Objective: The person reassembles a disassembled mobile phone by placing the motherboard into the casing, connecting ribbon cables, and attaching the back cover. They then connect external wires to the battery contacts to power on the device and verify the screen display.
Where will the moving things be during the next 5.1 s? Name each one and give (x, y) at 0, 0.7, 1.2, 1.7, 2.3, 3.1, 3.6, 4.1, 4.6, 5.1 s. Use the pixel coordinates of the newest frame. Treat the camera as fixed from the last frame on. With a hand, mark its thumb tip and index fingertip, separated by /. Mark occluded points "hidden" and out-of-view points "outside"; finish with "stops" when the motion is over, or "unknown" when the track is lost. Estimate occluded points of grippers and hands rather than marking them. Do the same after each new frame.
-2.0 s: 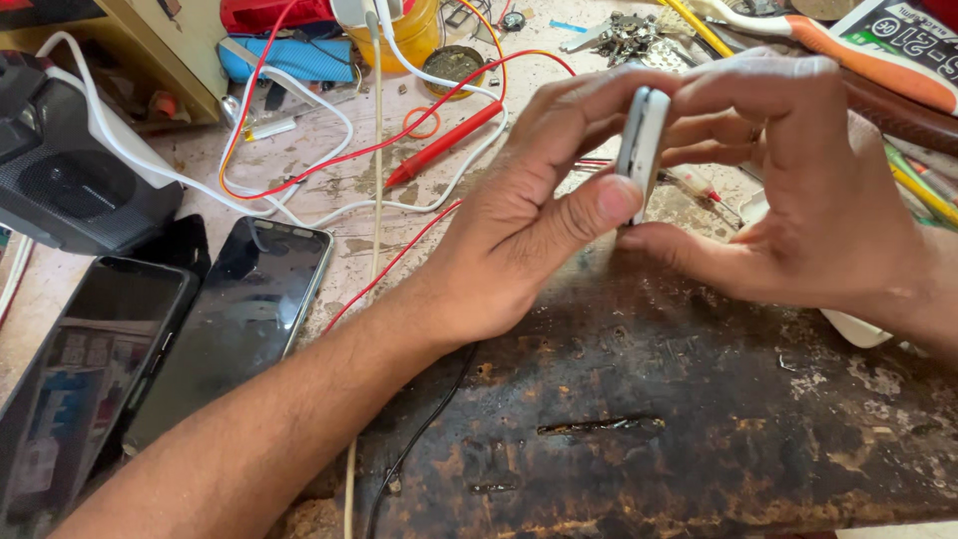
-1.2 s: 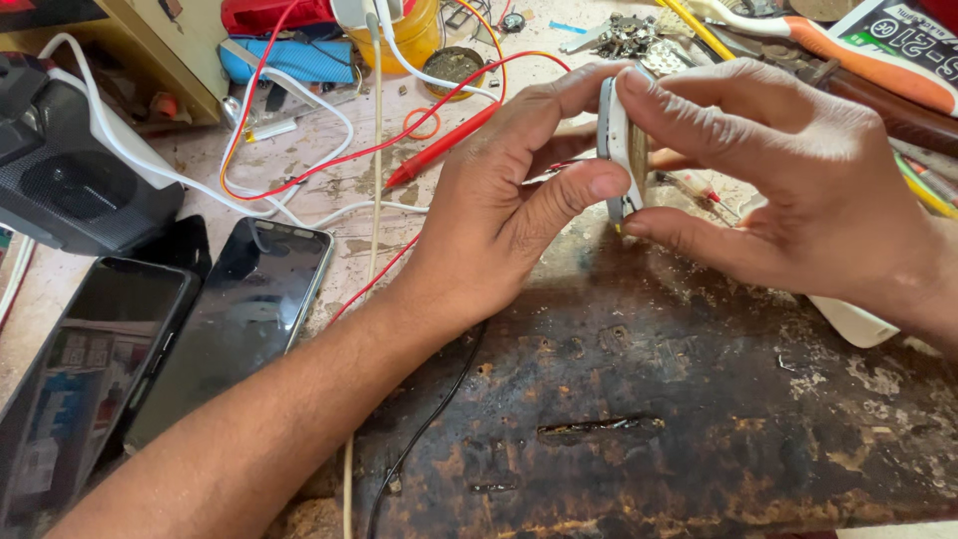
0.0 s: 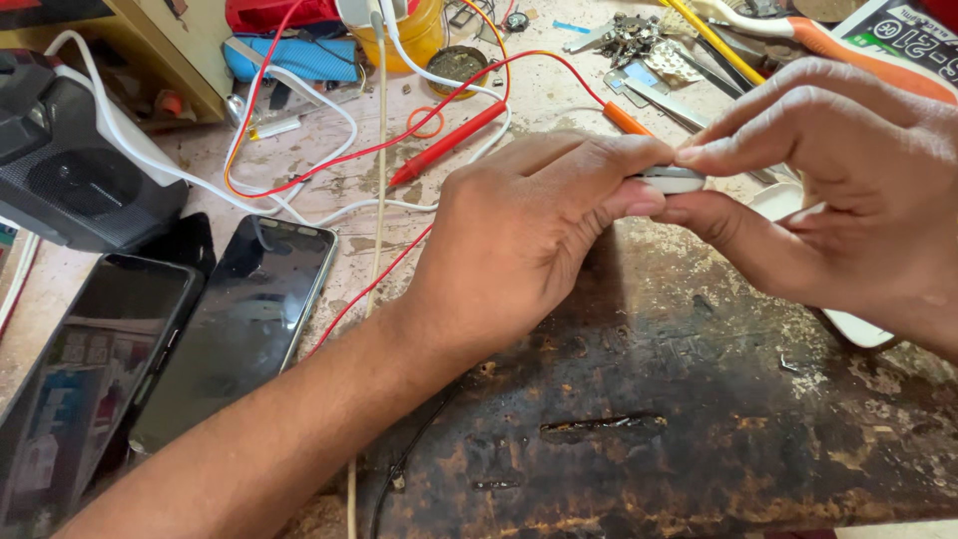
white keypad phone with blue circuit board: (669, 184) (655, 167) (646, 188) (655, 176) (640, 175) (609, 251) (624, 283) (792, 216) (718, 249) (600, 247)
grey plastic phone rear frame: (668, 172) (655, 151) (645, 176) (607, 176) (591, 158) (585, 145) (589, 174) (576, 252) (589, 230) (599, 158)
left hand: (650, 197)/(651, 150) (607, 191)/(626, 135) (627, 203)/(625, 164) (637, 197)/(611, 125) (617, 175)/(573, 97) (624, 208)/(585, 120) (627, 229)/(602, 139) (597, 229)/(628, 232) (619, 200)/(647, 181) (618, 174)/(626, 120)
right hand: (667, 216)/(714, 163) (674, 186)/(682, 131) (660, 202)/(667, 164) (677, 169)/(666, 133) (679, 188)/(636, 94) (674, 195)/(639, 142) (685, 219)/(635, 171) (792, 116)/(707, 115) (736, 153)/(689, 149) (671, 217)/(634, 167)

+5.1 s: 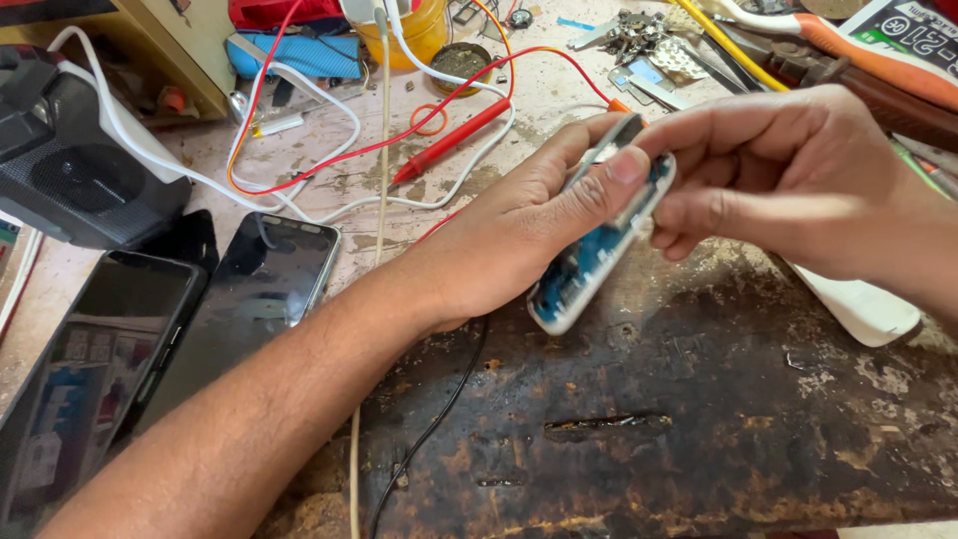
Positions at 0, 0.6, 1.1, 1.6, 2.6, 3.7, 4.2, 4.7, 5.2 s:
white keypad phone with blue circuit board: (603, 244) (624, 218) (624, 206) (617, 242) (648, 150) (605, 203) (629, 167) (639, 160) (637, 134)
grey plastic phone rear frame: (603, 154) (613, 173) hidden hidden (583, 167) (603, 178) (629, 153) (640, 144) (638, 138)
left hand: (623, 169)/(631, 116) (632, 188)/(669, 152) (632, 160)/(650, 157) (634, 169)/(641, 163) (638, 212)/(621, 134) (541, 158)/(561, 127) (599, 180)/(609, 138) (615, 159)/(611, 119) (586, 130)/(590, 108)
right hand: (676, 214)/(639, 163) (673, 163)/(690, 120) (683, 146)/(662, 117) (672, 201)/(681, 233) (692, 171)/(686, 193) (669, 221)/(627, 130) (674, 187)/(653, 133) (675, 180)/(659, 128) (658, 231)/(655, 165)

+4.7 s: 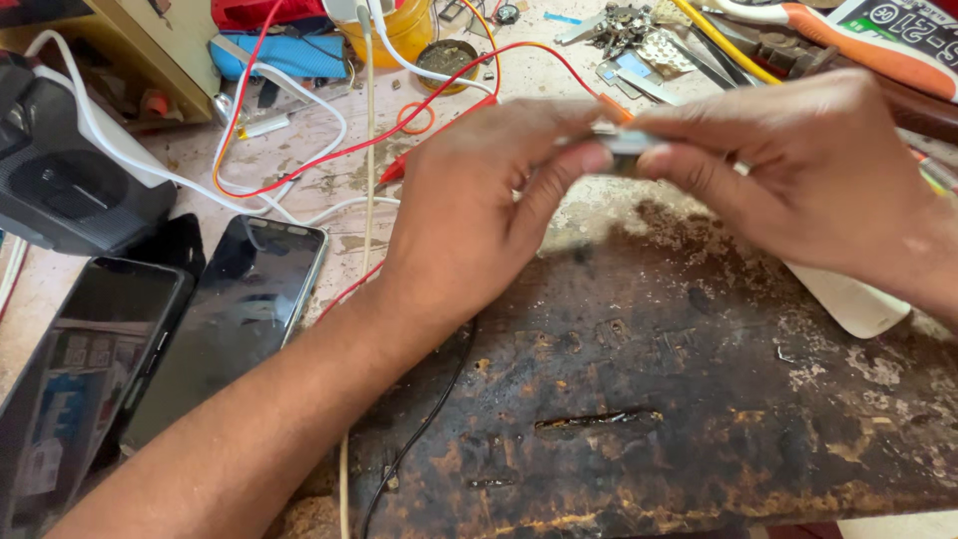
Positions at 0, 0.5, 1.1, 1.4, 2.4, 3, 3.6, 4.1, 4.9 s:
white keypad phone with blue circuit board: (624, 154) (622, 127) (619, 143) (596, 189) (582, 276) stops
grey plastic phone rear frame: (624, 138) (622, 132) (619, 125) (590, 153) (578, 247) stops
left hand: (599, 153)/(594, 113) (570, 124)/(574, 102) (592, 158)/(580, 119) (584, 167)/(568, 94) (518, 127)/(516, 132) (533, 144)/(543, 132) (15, 53)/(35, 85) (22, 146)/(23, 165) (55, 161)/(48, 176)
right hand: (662, 174)/(645, 121) (645, 225)/(641, 158) (649, 191)/(647, 132) (642, 207)/(611, 101) (692, 88)/(678, 63) (719, 83)/(699, 66) (688, 108)/(673, 88) (697, 101)/(672, 75) (690, 113)/(675, 94)

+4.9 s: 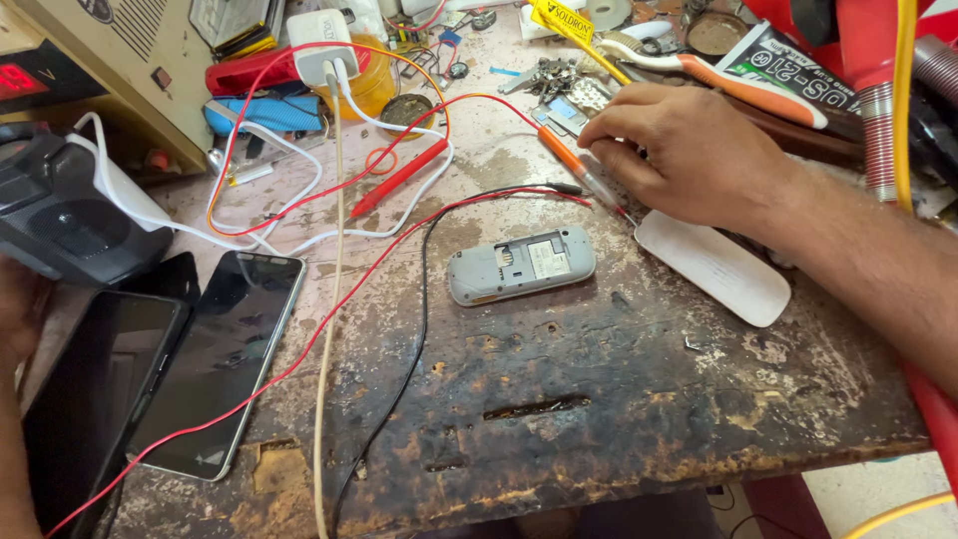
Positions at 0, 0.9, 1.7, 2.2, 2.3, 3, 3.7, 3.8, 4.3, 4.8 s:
white keypad phone with blue circuit board: (525, 289) (525, 289) (525, 289) (525, 289) (525, 289) (525, 289) (525, 289) (525, 289) (522, 275) (546, 249)
grey plastic phone rear frame: (521, 265) (521, 265) (521, 265) (521, 265) (521, 265) (521, 265) (521, 265) (521, 265) (519, 258) (545, 239)
black power lead with clip: (425, 329) (425, 329) (425, 329) (425, 329) (425, 329) (426, 334) (450, 324) (471, 326) (583, 346) (558, 361)
red power lead with bare tip: (329, 317) (329, 317) (329, 317) (329, 317) (329, 317) (329, 317) (399, 322) (461, 351) (514, 397) (514, 397)
left hand: (68, 217)/(61, 229) (66, 213)/(56, 223) (74, 210)/(57, 217) (73, 210)/(54, 215) (76, 212)/(56, 216) (65, 219)/(36, 220) (480, 132)/(462, 127) (513, 207)/(491, 199) (469, 285)/(463, 224) (509, 241)/(531, 199)
right hand: (603, 152)/(591, 137) (601, 168)/(586, 149) (609, 158)/(589, 148) (606, 161)/(589, 149) (605, 159)/(589, 148) (575, 223)/(569, 191) (641, 132)/(625, 118) (690, 85)/(656, 100) (640, 79)/(593, 35) (564, 223)/(542, 186)

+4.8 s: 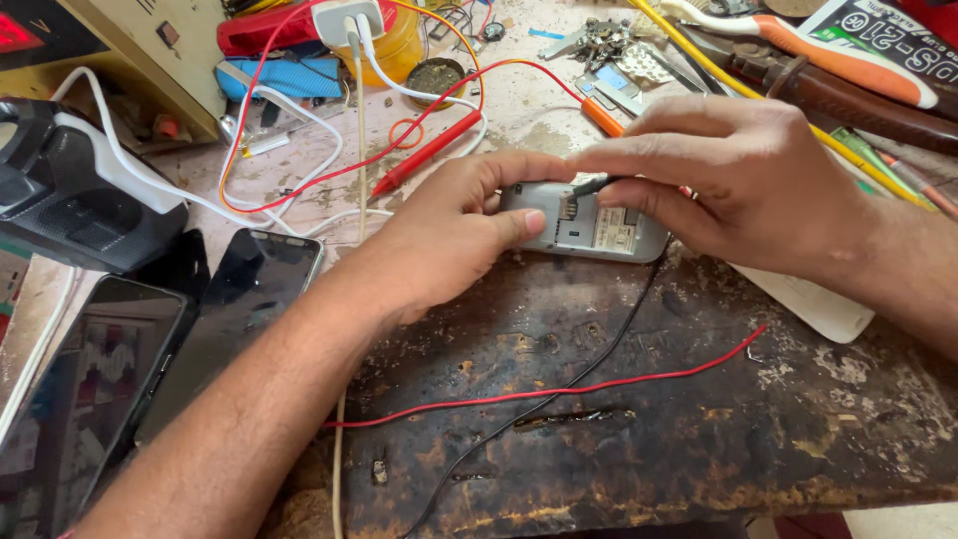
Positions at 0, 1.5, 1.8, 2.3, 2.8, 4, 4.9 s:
white keypad phone with blue circuit board: (581, 232) (571, 207) (566, 205) (529, 165) (557, 152) (574, 166) (580, 160)
grey plastic phone rear frame: (581, 220) (570, 199) (565, 196) (530, 161) (557, 149) (575, 163) (580, 157)
black power lead with clip: (599, 361) (614, 371) (616, 368) (588, 324) (596, 324) (598, 338) (589, 335)
red power lead with bare tip: (546, 392) (546, 392) (546, 392) (535, 388) (515, 319) (539, 303) (554, 304)
left hand: (543, 222)/(569, 176) (557, 207)/(579, 166) (549, 197)/(565, 161) (492, 184)/(495, 143) (513, 204)/(548, 129) (555, 207)/(538, 130) (547, 255)/(573, 114)
right hand: (609, 205)/(587, 162) (607, 193)/(596, 169) (609, 200)/(601, 156) (751, 364)/(729, 337) (723, 296)/(707, 287) (618, 207)/(611, 182) (612, 197)/(618, 172)

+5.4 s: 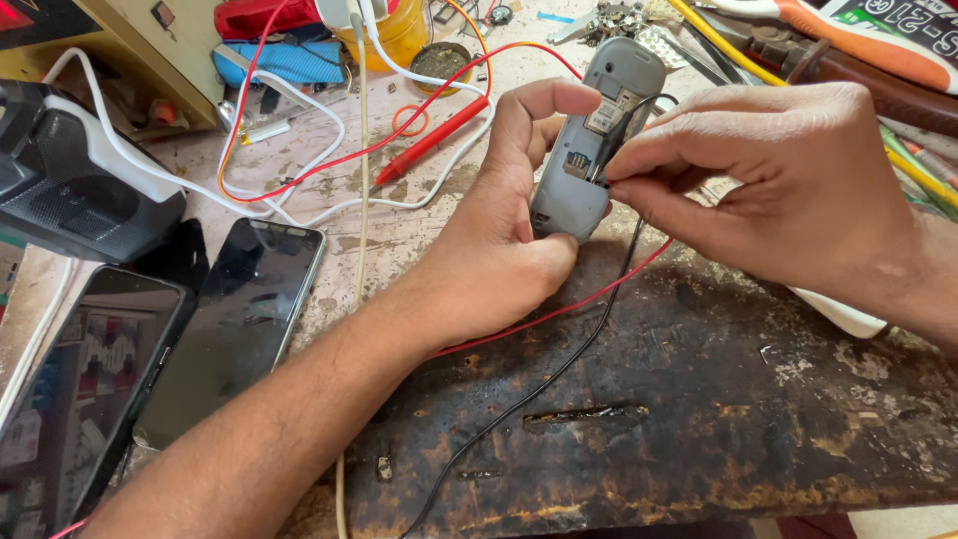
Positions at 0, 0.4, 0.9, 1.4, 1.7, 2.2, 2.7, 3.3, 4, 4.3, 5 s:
white keypad phone with blue circuit board: (596, 144) (601, 143) (597, 144) (599, 146) (597, 148) (594, 141) (599, 121) (586, 142) (644, 142) (669, 169) (673, 202)
grey plastic phone rear frame: (596, 141) (601, 140) (597, 141) (599, 143) (597, 145) (594, 138) (599, 118) (586, 139) (644, 106) (669, 135) (673, 165)
black power lead with clip: (602, 325) (605, 324) (602, 327) (603, 327) (602, 328) (602, 328) (597, 320) (590, 326) (618, 333) (638, 333) (578, 364)
red power lead with bare tip: (569, 308) (571, 308) (570, 309) (571, 308) (570, 310) (569, 308) (601, 287) (618, 285) (584, 285) (600, 297) (617, 313)
left hand: (559, 242)/(587, 101) (561, 243)/(591, 105) (556, 245)/(585, 101) (562, 243)/(590, 105) (561, 246)/(587, 102) (557, 239)/(585, 95) (552, 230)/(581, 91) (566, 248)/(580, 106) (572, 199)/(583, 78) (607, 213)/(597, 134) (621, 248)/(616, 204)
right hand: (627, 191)/(623, 166) (636, 186)/(632, 161) (635, 186)/(630, 158) (635, 186)/(631, 161) (634, 186)/(629, 161) (633, 183)/(634, 154) (627, 187)/(626, 157) (611, 238)/(613, 164) (669, 197)/(622, 136) (790, 206)/(654, 172) (785, 226)/(640, 198)

